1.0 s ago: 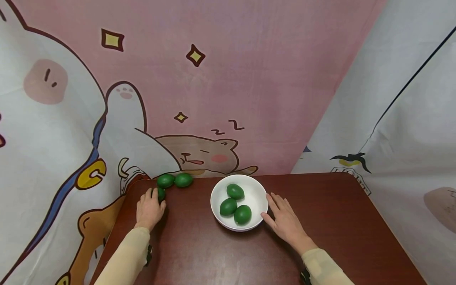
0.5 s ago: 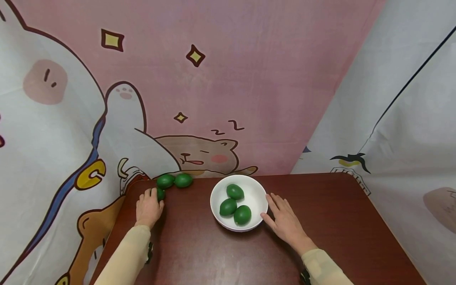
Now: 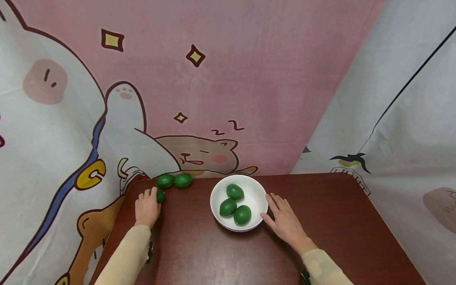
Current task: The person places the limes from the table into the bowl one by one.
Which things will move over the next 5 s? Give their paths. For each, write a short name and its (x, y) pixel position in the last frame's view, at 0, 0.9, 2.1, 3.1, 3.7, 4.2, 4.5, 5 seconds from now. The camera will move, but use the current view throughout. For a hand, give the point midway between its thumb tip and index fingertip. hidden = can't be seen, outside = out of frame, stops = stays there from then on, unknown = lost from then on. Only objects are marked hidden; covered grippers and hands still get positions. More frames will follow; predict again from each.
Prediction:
green lime: (160, 196) (160, 196) (169, 193) (180, 189) (188, 188) (195, 188) (199, 188) (205, 187)
left hand: (162, 197) (162, 196) (173, 193) (185, 190) (193, 189) (199, 189) (203, 188) (209, 186)

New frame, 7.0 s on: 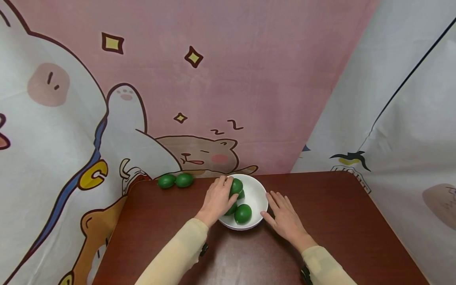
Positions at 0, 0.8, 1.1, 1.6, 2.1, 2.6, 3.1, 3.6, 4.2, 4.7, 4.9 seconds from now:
green lime: (235, 187) (242, 190) (243, 191) (246, 193) (248, 195) (250, 196) (250, 201) stops
left hand: (240, 187) (247, 191) (248, 193) (250, 195) (253, 196) (255, 198) (253, 198) (254, 195) (248, 192) (239, 190) (236, 189)

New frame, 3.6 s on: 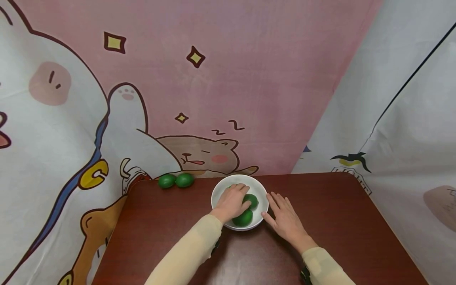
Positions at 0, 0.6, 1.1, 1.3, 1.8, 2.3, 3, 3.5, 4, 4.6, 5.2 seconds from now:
left hand: (255, 195) (248, 192) (240, 191) (236, 189) (223, 186) (213, 184) (198, 184) (189, 184) (183, 184) (178, 184) (175, 183)

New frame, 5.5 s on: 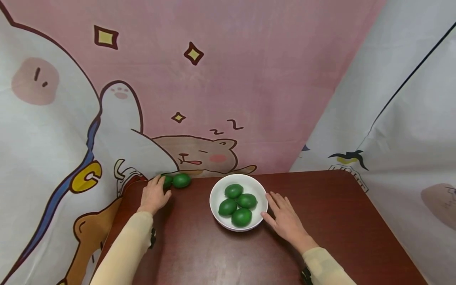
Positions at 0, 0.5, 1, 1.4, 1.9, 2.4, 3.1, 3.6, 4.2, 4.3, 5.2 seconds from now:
green lime: (166, 181) (166, 181) (166, 181) (167, 181) (167, 181) (165, 185) (162, 192) (164, 196) (166, 200) (167, 201) (169, 206)
left hand: (171, 184) (169, 184) (171, 182) (172, 182) (170, 182) (168, 185) (166, 192) (167, 196) (169, 200) (170, 201) (174, 205)

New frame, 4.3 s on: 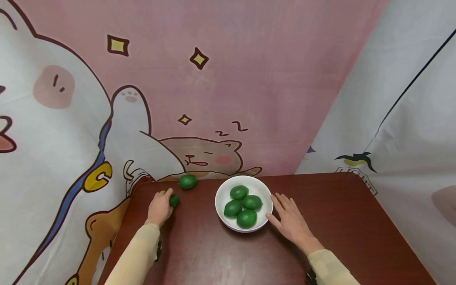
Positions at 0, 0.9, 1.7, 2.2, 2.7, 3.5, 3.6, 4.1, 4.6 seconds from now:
green lime: (173, 200) (175, 205) (176, 205) (175, 204) (179, 205) (188, 199) (190, 197) (196, 195) (201, 193)
left hand: (176, 201) (180, 206) (180, 206) (180, 205) (183, 205) (194, 198) (196, 198) (202, 195) (208, 193)

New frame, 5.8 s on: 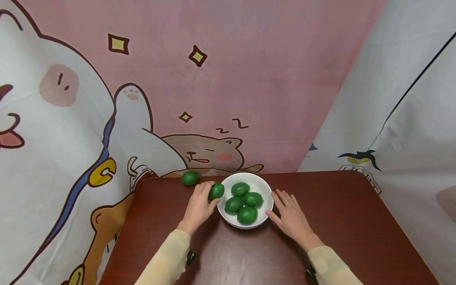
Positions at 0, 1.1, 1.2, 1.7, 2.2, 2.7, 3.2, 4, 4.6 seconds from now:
green lime: (216, 192) (225, 193) stops
left hand: (222, 192) (232, 193) (232, 193) (233, 193) (235, 193) (236, 192) (236, 191) (232, 191) (226, 191)

